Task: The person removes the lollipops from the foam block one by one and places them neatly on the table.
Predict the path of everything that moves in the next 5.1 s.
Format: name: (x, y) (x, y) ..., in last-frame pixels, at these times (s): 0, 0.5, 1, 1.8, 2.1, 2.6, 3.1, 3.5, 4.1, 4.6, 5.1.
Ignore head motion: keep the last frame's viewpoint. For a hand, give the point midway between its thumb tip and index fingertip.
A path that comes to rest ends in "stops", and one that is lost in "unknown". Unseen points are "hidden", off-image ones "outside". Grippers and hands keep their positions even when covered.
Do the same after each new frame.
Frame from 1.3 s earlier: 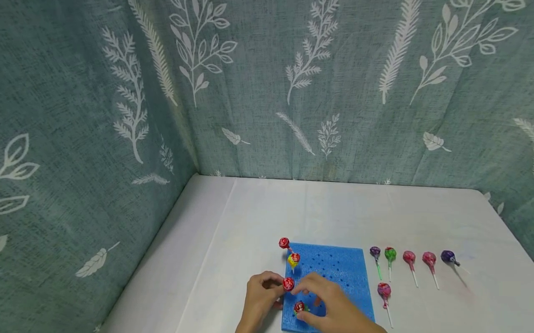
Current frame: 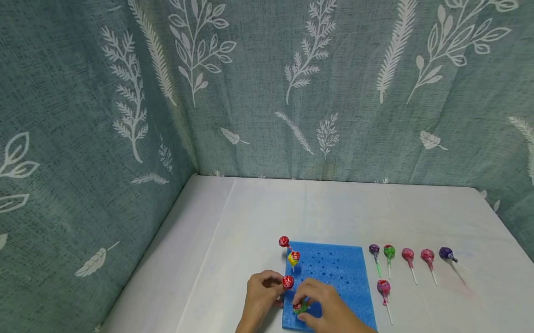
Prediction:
green and red wrapped lollipop: (300, 308) (307, 293) (322, 282) (343, 278) (349, 277) (357, 277) (369, 277) (373, 277) (379, 279) (383, 282) (394, 287)
right hand: (287, 309) (295, 291) (309, 281) (331, 275) (337, 274) (345, 273) (357, 271) (361, 271) (367, 272) (371, 276) (381, 277)

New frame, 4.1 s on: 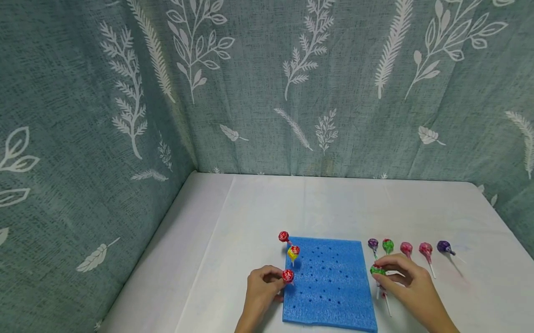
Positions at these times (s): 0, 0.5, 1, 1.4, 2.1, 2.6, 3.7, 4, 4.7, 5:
green and red wrapped lollipop: (378, 272) (382, 275) (393, 279) (404, 280) stops
right hand: (366, 265) (370, 269) (380, 270) (389, 270) (389, 275) (384, 276) (388, 273) (388, 270) (360, 259) (340, 261)

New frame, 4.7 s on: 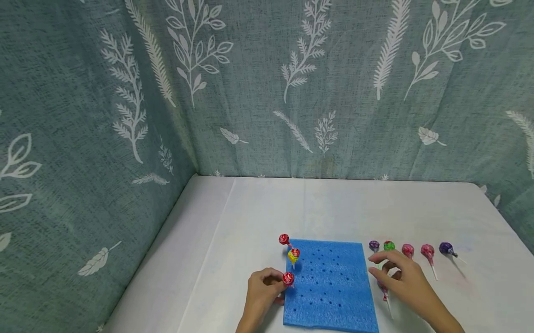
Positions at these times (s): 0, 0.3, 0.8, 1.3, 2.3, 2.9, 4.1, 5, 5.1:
red wrapped lollipop: (288, 278) (288, 278) (288, 278) (288, 278) (287, 280) (299, 270) (335, 266) (359, 264) (362, 264)
right hand: (360, 261) (340, 263) (312, 270) (291, 274) (273, 281) (285, 271) (322, 264) (345, 261) (347, 261)

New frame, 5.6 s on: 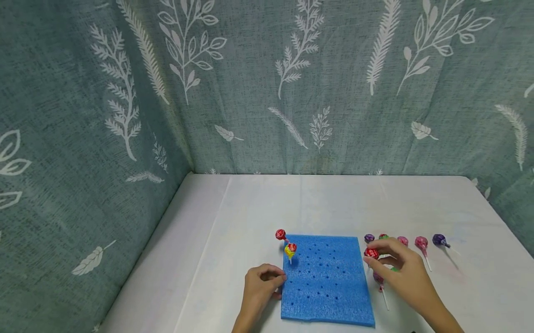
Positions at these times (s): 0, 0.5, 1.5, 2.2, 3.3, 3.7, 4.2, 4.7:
red wrapped lollipop: (371, 254) (391, 252) (413, 254) (423, 262) (419, 279) stops
right hand: (357, 250) (376, 247) (396, 249) (404, 254) (402, 273) (402, 274) (404, 272) (387, 261)

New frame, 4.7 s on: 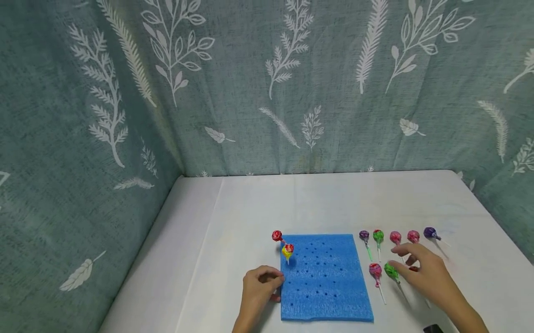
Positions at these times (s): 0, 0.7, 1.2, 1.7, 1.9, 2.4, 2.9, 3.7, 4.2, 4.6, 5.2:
yellow and red wrapped lollipop: (288, 251) (288, 251) (288, 251) (288, 251) (288, 251) (288, 251) (287, 250) (286, 260) (293, 251) (306, 249) (326, 245)
right hand: (382, 256) (340, 251) (318, 254) (302, 254) (297, 254) (284, 252) (276, 252) (275, 260) (280, 252) (294, 248) (314, 243)

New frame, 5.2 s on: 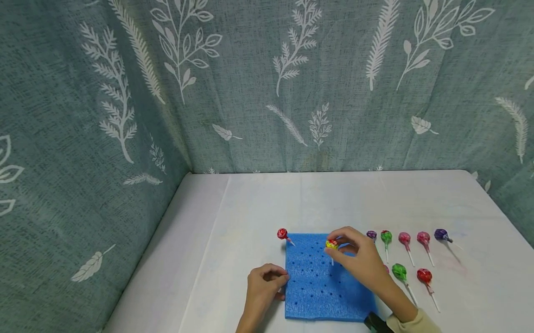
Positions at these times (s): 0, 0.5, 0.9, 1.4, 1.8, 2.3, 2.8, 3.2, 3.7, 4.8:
yellow and red wrapped lollipop: (331, 244) (348, 243) (363, 244) (382, 247) (395, 251) (409, 255) (419, 257) (431, 258) (440, 264) (448, 275)
right hand: (319, 242) (337, 239) (349, 241) (367, 242) (381, 244) (394, 248) (404, 250) (415, 252) (424, 256) (430, 270)

